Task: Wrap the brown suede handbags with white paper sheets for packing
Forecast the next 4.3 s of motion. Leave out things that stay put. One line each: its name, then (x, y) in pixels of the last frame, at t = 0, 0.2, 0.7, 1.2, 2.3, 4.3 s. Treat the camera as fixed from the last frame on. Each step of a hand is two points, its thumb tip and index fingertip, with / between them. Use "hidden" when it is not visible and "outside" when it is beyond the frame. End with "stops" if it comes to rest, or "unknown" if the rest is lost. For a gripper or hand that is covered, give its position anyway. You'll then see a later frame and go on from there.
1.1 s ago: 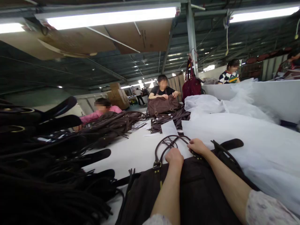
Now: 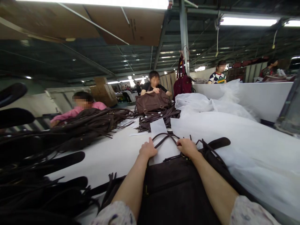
brown suede handbag: (171, 191) (171, 189) (166, 188) (163, 187) (177, 174) (192, 168)
left hand: (157, 147)/(151, 139) (154, 141)/(149, 137) (146, 126)/(147, 108) (141, 121)/(136, 108) (152, 118)/(159, 116) (152, 123)/(158, 120)
right hand: (179, 147)/(177, 146) (179, 146)/(177, 139) (167, 139)/(177, 113) (171, 136)/(172, 126) (173, 122)/(176, 118) (249, 126)/(239, 131)

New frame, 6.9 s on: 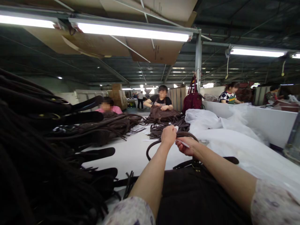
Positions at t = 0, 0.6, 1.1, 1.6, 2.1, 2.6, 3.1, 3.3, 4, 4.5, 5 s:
brown suede handbag: (190, 197) (184, 193) (183, 191) (184, 193) (184, 194) (183, 193) (183, 193) (183, 194) (183, 195) (186, 196) (187, 196)
small white paper strip: (180, 136) (176, 124) (172, 132) (170, 135) (169, 132) (169, 132) (170, 134) (168, 134) (169, 134) (170, 137) (172, 134)
left hand: (178, 128)/(175, 131) (176, 124)/(174, 128) (169, 128)/(170, 130) (167, 133)/(170, 133) (167, 128)/(167, 131) (167, 131)/(167, 132) (167, 134)/(168, 135) (165, 133)/(167, 135) (166, 133)/(168, 134) (165, 129)/(169, 131) (170, 142)/(171, 125)
right hand: (173, 137)/(173, 139) (175, 129)/(176, 132) (171, 133)/(172, 136) (169, 134)/(170, 137) (170, 134)/(171, 137) (171, 133)/(172, 138) (169, 133)/(170, 139) (168, 133)/(170, 138) (169, 135)/(172, 132) (167, 132)/(170, 136) (169, 127)/(171, 129)

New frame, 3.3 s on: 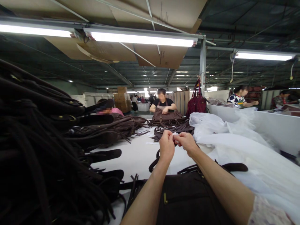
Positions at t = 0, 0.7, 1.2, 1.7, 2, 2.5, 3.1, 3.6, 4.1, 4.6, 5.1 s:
brown suede handbag: (189, 200) (189, 201) (192, 202) (193, 202) (192, 201) (191, 208) (190, 216) outside outside (199, 220) outside
long white paper sheet: hidden hidden hidden hidden hidden (177, 150) (177, 150) (175, 152) outside outside outside
small white paper strip: (175, 136) (176, 137) (176, 140) (178, 137) (176, 130) (181, 139) (185, 147) stops
left hand: (171, 136)/(174, 137) (172, 136)/(175, 136) (172, 132)/(175, 134) (176, 145)/(177, 128) (175, 141)/(176, 135) (177, 153)/(177, 151) (184, 181)/(180, 173) (182, 181)/(174, 163) outside unknown
right hand: (174, 136)/(176, 141) (176, 137)/(179, 135) (173, 135)/(176, 138) (175, 129)/(177, 131) (174, 123)/(178, 126) unknown

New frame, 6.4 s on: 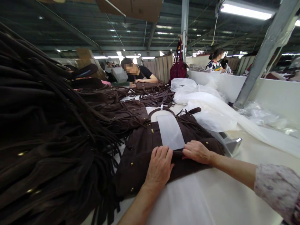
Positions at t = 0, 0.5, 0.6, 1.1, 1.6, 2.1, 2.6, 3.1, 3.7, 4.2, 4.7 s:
brown suede handbag: (169, 151) (168, 151) (169, 151) (167, 155) (171, 151) (180, 148) (184, 150) (186, 148) (189, 151) (188, 149) (165, 155)
left hand: (171, 161)/(172, 153) (170, 165)/(172, 170) (171, 167)/(172, 171) (171, 179)/(177, 175) (171, 185)/(182, 171) (174, 192)/(178, 187) (125, 193)/(120, 177) (128, 187)/(140, 169) (130, 201)/(127, 203) (123, 197)/(127, 194) (179, 154)/(182, 157)
right hand: (183, 156)/(187, 155) (206, 157)/(202, 158) (208, 160)/(203, 160) (218, 164)/(203, 158) unknown

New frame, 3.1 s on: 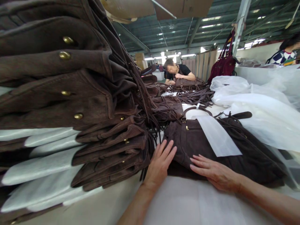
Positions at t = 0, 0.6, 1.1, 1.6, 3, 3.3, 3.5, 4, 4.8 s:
brown suede handbag: (218, 151) (217, 153) (219, 151) (202, 144) (200, 144) (200, 146) (200, 143) (202, 147) (203, 148)
long white paper sheet: (218, 136) (218, 136) (218, 136) (218, 136) (218, 136) (218, 136) (214, 128) (206, 136) (209, 141)
left hand: (166, 160)/(176, 150) (166, 170)/(165, 171) (162, 165)/(165, 165) (217, 150)/(218, 155) (222, 178)/(238, 175) (223, 180)/(239, 176) (222, 183)/(237, 178) (225, 178)/(230, 175) (223, 175)/(227, 173)
right hand: (210, 176)/(191, 169) (213, 180)/(192, 177) (210, 182)/(193, 179) (202, 177)/(189, 171) (278, 186)/(251, 164) (254, 159)/(253, 159) (235, 145)/(222, 136) (217, 160)/(217, 162) (254, 206)/(234, 200)

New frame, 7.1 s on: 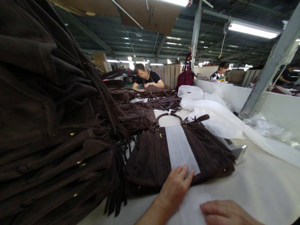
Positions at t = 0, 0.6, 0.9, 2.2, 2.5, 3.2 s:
long white paper sheet: (181, 151) (182, 153) (181, 153) (185, 158) (185, 157) (188, 159)
left hand: (188, 181)/(193, 173) (189, 181)/(195, 173) (190, 182)/(195, 173) (171, 175)/(174, 180) (183, 188)/(177, 178) (174, 178)/(175, 185)
right hand: outside/(202, 215) (211, 221)/(202, 212) outside/(204, 223) (200, 172)/(199, 160) (200, 173)/(202, 153) (202, 178)/(204, 189)

